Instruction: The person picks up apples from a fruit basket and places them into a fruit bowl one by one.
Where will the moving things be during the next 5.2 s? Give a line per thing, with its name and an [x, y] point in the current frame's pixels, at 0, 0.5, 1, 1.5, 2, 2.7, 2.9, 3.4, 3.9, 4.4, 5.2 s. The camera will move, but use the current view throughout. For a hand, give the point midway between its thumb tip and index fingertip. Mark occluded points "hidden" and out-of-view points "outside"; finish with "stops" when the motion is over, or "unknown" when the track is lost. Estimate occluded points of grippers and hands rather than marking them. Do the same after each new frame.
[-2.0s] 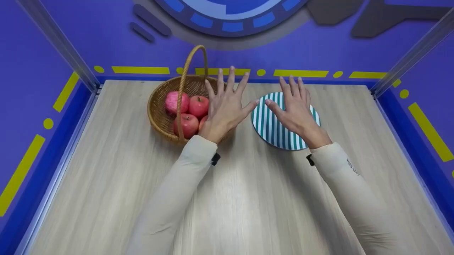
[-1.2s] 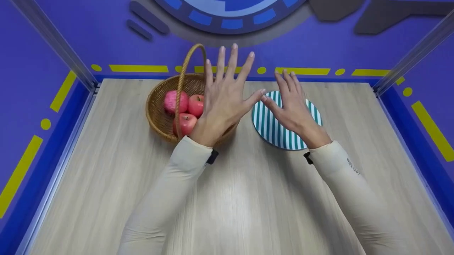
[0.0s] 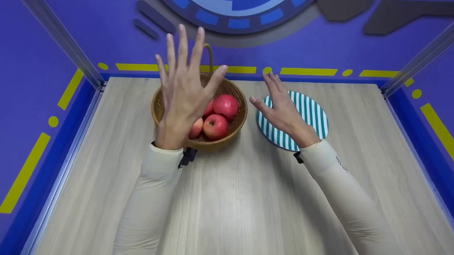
wicker basket with handle: [199, 112] [199, 112] [199, 112] [199, 112] [199, 112] [199, 112] [199, 110] [198, 110] [198, 111] [203, 110] [212, 108]
left hand: [216, 52] [185, 51] [163, 60] [157, 80] [160, 99] [159, 109] [158, 109] [158, 111] [160, 112] [166, 111] [176, 108]
right hand: [259, 89] [254, 92] [250, 97] [245, 104] [243, 108] [242, 110] [243, 109] [243, 108] [243, 110] [250, 110] [257, 110]

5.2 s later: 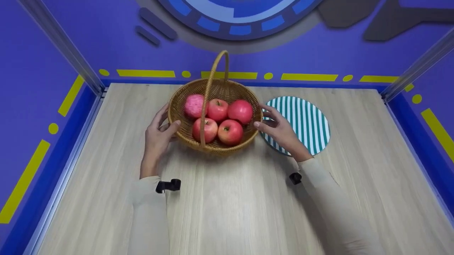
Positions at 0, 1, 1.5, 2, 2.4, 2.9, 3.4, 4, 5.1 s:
red apple: [240, 112] [240, 112] [240, 112] [240, 112] [240, 112] [246, 106] [246, 105] [248, 101] [279, 88]
right hand: [259, 116] [264, 109] [255, 109] [243, 116] [244, 118] [238, 113] [245, 111] [250, 107] [286, 93]

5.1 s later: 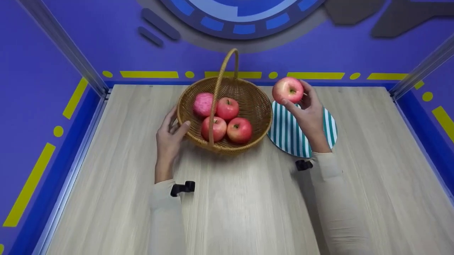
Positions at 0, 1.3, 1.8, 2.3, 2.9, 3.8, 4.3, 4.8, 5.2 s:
red apple: [288, 91] [299, 97] [298, 97] stops
right hand: [292, 93] [304, 97] [304, 98] [304, 100] [304, 99] [307, 97] [310, 93] [305, 87] [296, 88]

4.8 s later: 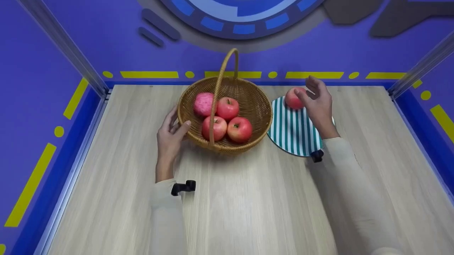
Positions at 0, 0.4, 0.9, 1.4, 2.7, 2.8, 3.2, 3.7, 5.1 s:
red apple with yellow top: [239, 130] [239, 130] [239, 130] [239, 130] [240, 130] [240, 130] [240, 130] [242, 130] [243, 113]
right hand: [304, 86] [296, 87] [277, 96] [257, 109] [242, 130] [241, 130] [241, 131] [242, 131] [248, 115]

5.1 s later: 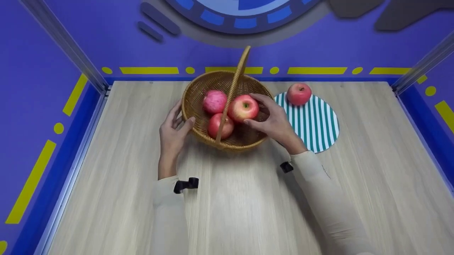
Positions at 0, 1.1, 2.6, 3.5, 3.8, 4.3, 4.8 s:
red apple with yellow top: [244, 109] [269, 102] [293, 102] [290, 109] [289, 110] [288, 110] [285, 110]
right hand: [249, 111] [277, 104] [300, 103] [296, 109] [295, 110] [294, 110] [292, 111]

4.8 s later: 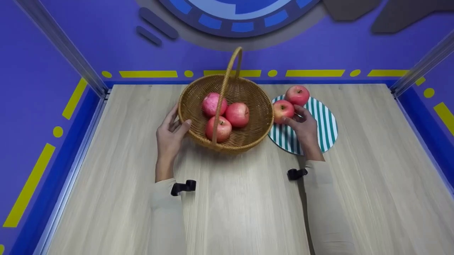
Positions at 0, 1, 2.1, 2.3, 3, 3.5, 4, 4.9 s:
right hand: [290, 114] [295, 107] [271, 104] [261, 107] [248, 114] [242, 116] stops

